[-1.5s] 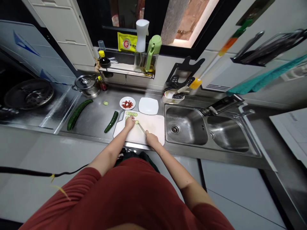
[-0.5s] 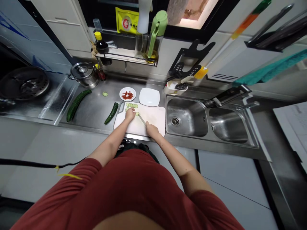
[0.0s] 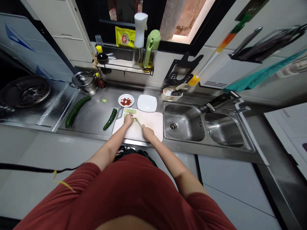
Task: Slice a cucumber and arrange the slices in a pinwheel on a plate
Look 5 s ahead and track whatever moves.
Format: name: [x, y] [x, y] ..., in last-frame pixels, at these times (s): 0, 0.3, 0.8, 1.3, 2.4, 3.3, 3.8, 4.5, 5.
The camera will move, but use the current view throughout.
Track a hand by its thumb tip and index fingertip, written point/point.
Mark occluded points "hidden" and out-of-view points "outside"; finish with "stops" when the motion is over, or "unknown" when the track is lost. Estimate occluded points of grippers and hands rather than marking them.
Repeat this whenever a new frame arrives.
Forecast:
kitchen knife: [140, 125] [140, 124] [141, 126] [148, 128] [149, 126] [149, 125] [141, 126] stops
left hand: [133, 118]/[133, 117] [133, 118]/[133, 117] [135, 120]/[135, 118] [133, 120]/[134, 119] [132, 114]/[133, 111] [134, 118]/[134, 116] stops
right hand: [146, 131]/[143, 128] [145, 131]/[143, 128] [148, 134]/[145, 131] [152, 135]/[152, 132] [152, 133]/[152, 130] [153, 133]/[152, 130] [146, 132]/[145, 130] [146, 132]/[144, 129] [145, 130]/[142, 127]

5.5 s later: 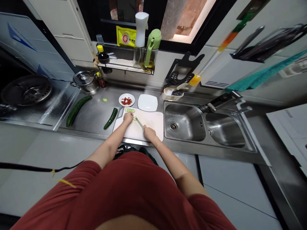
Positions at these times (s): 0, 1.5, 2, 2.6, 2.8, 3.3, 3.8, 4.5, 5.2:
cucumber slice: [135, 119] [135, 119] [135, 119] [135, 119] [135, 119] [135, 119] [135, 119] [136, 119] [126, 120]
left hand: [132, 117]/[133, 116] [132, 117]/[133, 116] [133, 117]/[133, 116] [133, 117]/[133, 116] [133, 117]/[133, 116] [133, 117]/[133, 116] [135, 120]/[134, 117] [135, 119]/[135, 118] [123, 120]/[124, 118]

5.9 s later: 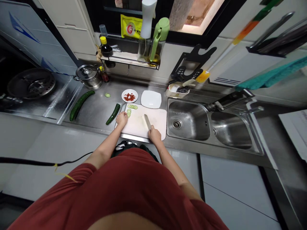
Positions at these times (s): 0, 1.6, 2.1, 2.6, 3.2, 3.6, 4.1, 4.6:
cucumber slice: hidden [136, 108] [138, 114] [137, 117] stops
left hand: [126, 116]/[126, 115] [135, 108]/[135, 107] [137, 116]/[136, 115] [136, 118]/[136, 119] stops

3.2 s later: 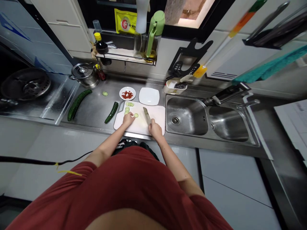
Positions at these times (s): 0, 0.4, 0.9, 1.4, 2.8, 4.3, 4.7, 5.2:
kitchen knife: [147, 116] [142, 121] stops
right hand: [151, 125]/[151, 122] [147, 128]/[146, 125] [147, 128]/[145, 125] [148, 129]/[145, 126] [147, 128]/[144, 125] [147, 127]/[144, 125] [146, 127]/[144, 124] [148, 130]/[145, 127]

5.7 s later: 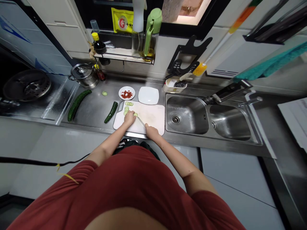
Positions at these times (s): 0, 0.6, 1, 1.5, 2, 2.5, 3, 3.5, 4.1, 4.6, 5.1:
cucumber slice: [136, 114] [136, 115] [136, 116] [126, 116] [126, 115] hidden hidden hidden hidden hidden hidden
cucumber slice: hidden hidden hidden hidden hidden hidden [131, 104] [132, 104] [136, 116] stops
left hand: [135, 116]/[135, 113] [135, 115]/[135, 114] [136, 116]/[135, 116] [125, 115]/[125, 114] [123, 115]/[125, 115] [125, 112]/[125, 111] [130, 105]/[130, 103] [130, 104]/[132, 103] [136, 114]/[138, 114] [136, 113]/[136, 111] [136, 113]/[136, 111]

